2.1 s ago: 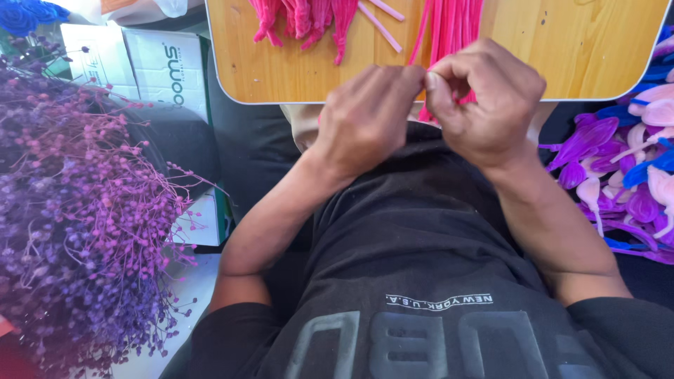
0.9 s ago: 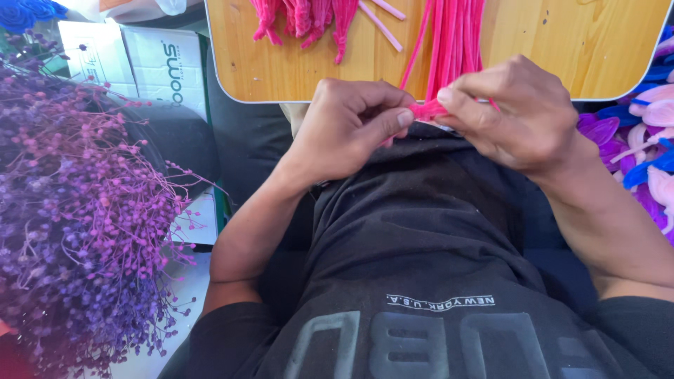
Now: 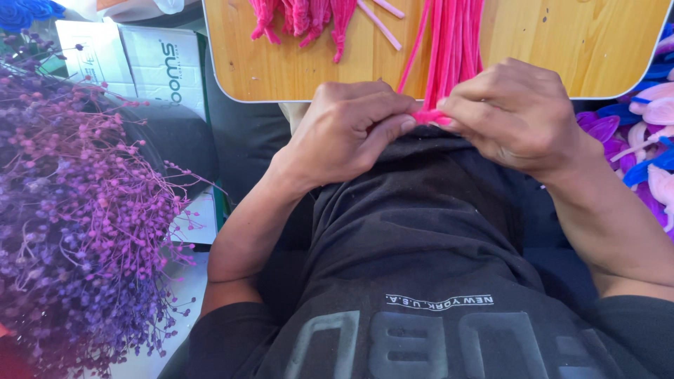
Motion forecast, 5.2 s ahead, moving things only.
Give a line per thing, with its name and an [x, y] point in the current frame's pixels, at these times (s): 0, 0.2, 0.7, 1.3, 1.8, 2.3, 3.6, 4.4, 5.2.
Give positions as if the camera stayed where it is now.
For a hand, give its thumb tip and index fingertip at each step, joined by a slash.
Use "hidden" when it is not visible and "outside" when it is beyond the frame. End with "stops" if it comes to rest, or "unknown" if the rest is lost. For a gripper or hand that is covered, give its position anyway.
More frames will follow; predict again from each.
hot pink pipe-cleaner petal: [430, 117] [432, 117] [427, 122] [410, 26] [425, 46] [457, 65] [446, 92] [450, 68] [445, 85]
left hand: [413, 117]/[418, 108] [418, 117]/[422, 110] [416, 123]/[423, 108] [422, 84]/[419, 73] [433, 99]/[433, 123] [427, 119]/[430, 140] [425, 135]/[416, 163] [424, 135]/[423, 161] [418, 139]/[416, 168]
right hand: [444, 121]/[444, 105] [444, 109]/[458, 125] [438, 122]/[441, 110] [457, 88]/[451, 102] [430, 100]/[419, 84] [433, 72]/[402, 76] outside/[478, 58] [413, 86]/[408, 120] outside

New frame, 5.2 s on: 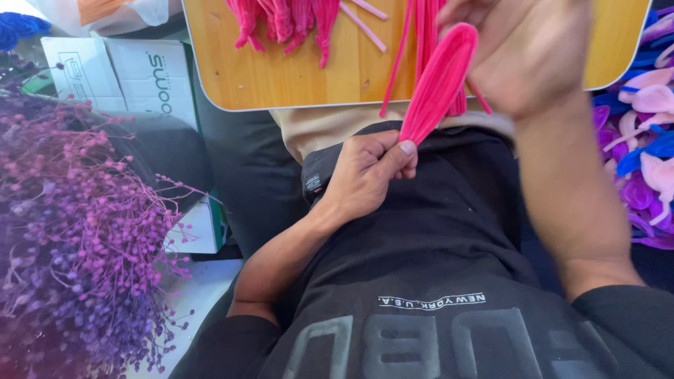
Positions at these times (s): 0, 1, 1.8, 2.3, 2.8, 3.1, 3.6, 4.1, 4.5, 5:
hot pink pipe-cleaner petal: [437, 86] [436, 56] [441, 48] [423, 54] [435, 54] outside [465, 33] [456, 49] [429, 66] [431, 61]
left hand: [412, 142]/[411, 170] [406, 116]/[411, 142] [423, 107]/[426, 135] [400, 106]/[402, 141] [415, 108]/[409, 143] [388, 55]/[387, 96] [424, 89]/[417, 126] [420, 88]/[413, 117] [392, 102]/[389, 140] [399, 109]/[397, 143]
right hand: outside [387, 107]/[348, 112] [406, 80]/[374, 71] outside outside/[396, 45] outside outside [406, 60]/[362, 81] outside outside/[423, 18]

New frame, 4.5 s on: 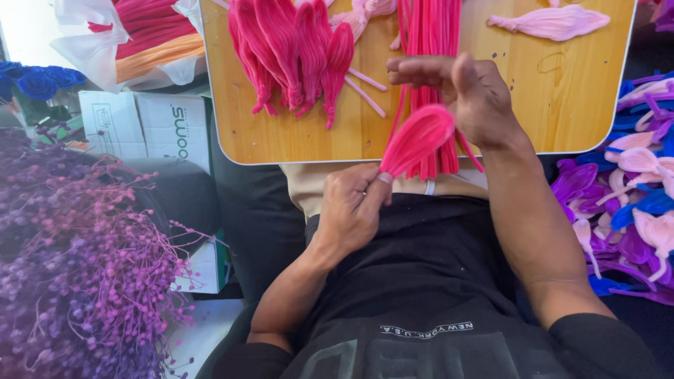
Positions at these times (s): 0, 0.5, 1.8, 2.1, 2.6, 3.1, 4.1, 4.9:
hot pink pipe-cleaner petal: [418, 141] [420, 138] [398, 187] [402, 184] [409, 159] [417, 136] [411, 131] [406, 170]
left hand: [386, 171]/[384, 202] [393, 177]/[392, 206] [429, 152]/[425, 180] [426, 144]/[424, 173] [413, 160]/[414, 190] [410, 164]/[416, 189] [406, 155]/[406, 168] [391, 125]/[390, 130]
right hand: [458, 74]/[399, 71] [455, 70]/[412, 100] [427, 147]/[405, 145] [423, 136]/[406, 138] [401, 144]/[380, 131] [419, 87]/[386, 105] [407, 112]/[407, 95] [396, 143]/[402, 130]

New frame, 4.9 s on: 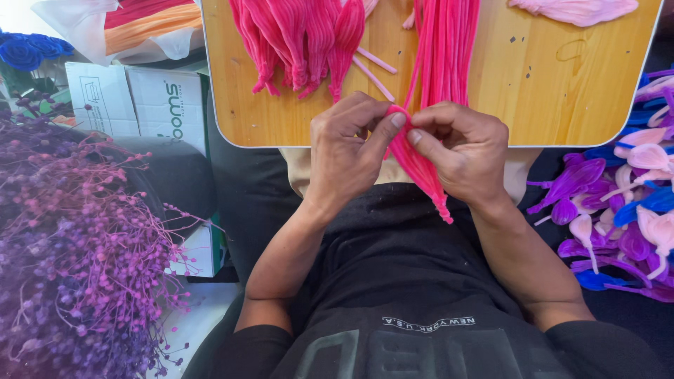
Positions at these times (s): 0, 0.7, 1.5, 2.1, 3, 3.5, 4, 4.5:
hot pink pipe-cleaner petal: [415, 160] [404, 141] [393, 129] [376, 114] [404, 139] [399, 156] [400, 129] [391, 122]
left hand: [403, 111]/[402, 116] [398, 109]/[392, 122] [406, 112]/[399, 128] [407, 113]/[403, 121] [393, 109]/[395, 104] [407, 117]/[403, 120] [409, 112]/[401, 119] [398, 99]/[392, 109]
right hand: [405, 131]/[412, 117] [409, 130]/[417, 115] [411, 132]/[419, 119] [412, 138]/[419, 125] [412, 132]/[419, 106] [405, 144]/[412, 135] [414, 135]/[424, 120] [412, 137]/[418, 116]

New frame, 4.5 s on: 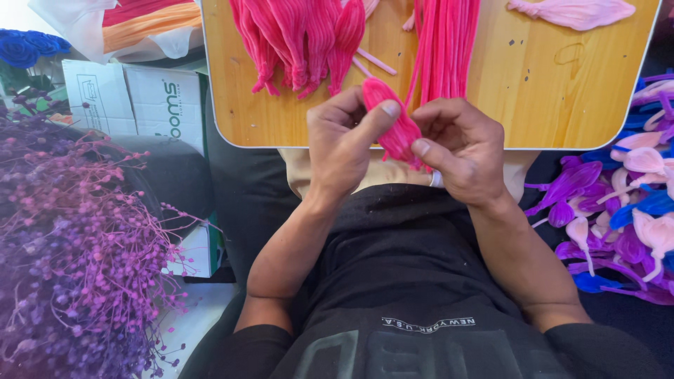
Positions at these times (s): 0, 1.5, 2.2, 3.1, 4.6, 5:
hot pink pipe-cleaner petal: [393, 124] [412, 101] [456, 120] [422, 152] [411, 172] [407, 156]
left hand: [400, 101]/[394, 111] [414, 120]/[402, 102] [418, 153]/[418, 160] [434, 176]/[401, 191] [428, 201]/[435, 218] [420, 186]/[426, 206]
right hand: [413, 139]/[419, 118] [412, 128]/[422, 117] [413, 135]/[386, 134] [416, 114]/[394, 119] [403, 145]/[373, 138] [506, 62]/[412, 88]

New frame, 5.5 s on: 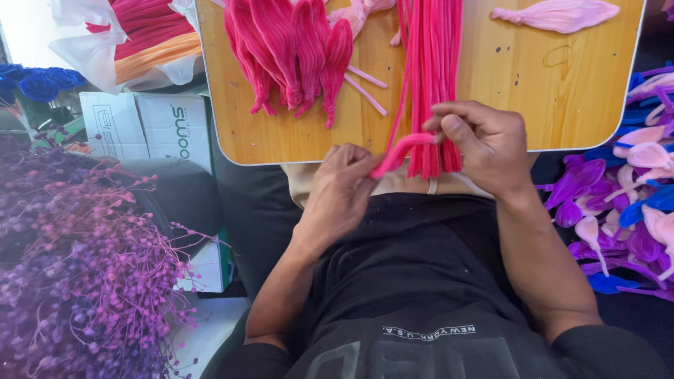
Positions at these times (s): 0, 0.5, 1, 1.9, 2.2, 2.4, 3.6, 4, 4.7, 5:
hot pink pipe-cleaner petal: [400, 151] [328, 48] stops
small bunch of hot pink pipe cleaners: hidden hidden hidden hidden hidden [421, 64] [408, 70] [383, 92] [431, 94] [429, 95]
single hot pink pipe cleaner: hidden hidden hidden hidden hidden hidden [455, 73] [531, 70] [503, 61] [512, 67]
left hand: [384, 176]/[387, 161] [333, 92]/[296, 61] [389, 136]/[385, 107] [425, 107]/[414, 76] [421, 102]/[416, 78] [424, 99]/[417, 81] [409, 82]/[413, 88] [381, 115]/[387, 116] [404, 139]/[413, 132] [402, 139]/[408, 137]
right hand: [443, 117]/[430, 111] [443, 113]/[443, 105] [400, 111]/[411, 72] [441, 94]/[440, 82] [435, 95]/[433, 85] [441, 93]/[435, 80] [457, 69]/[456, 77] [533, 60]/[529, 69] [442, 73]/[428, 78] [437, 82]/[426, 90]

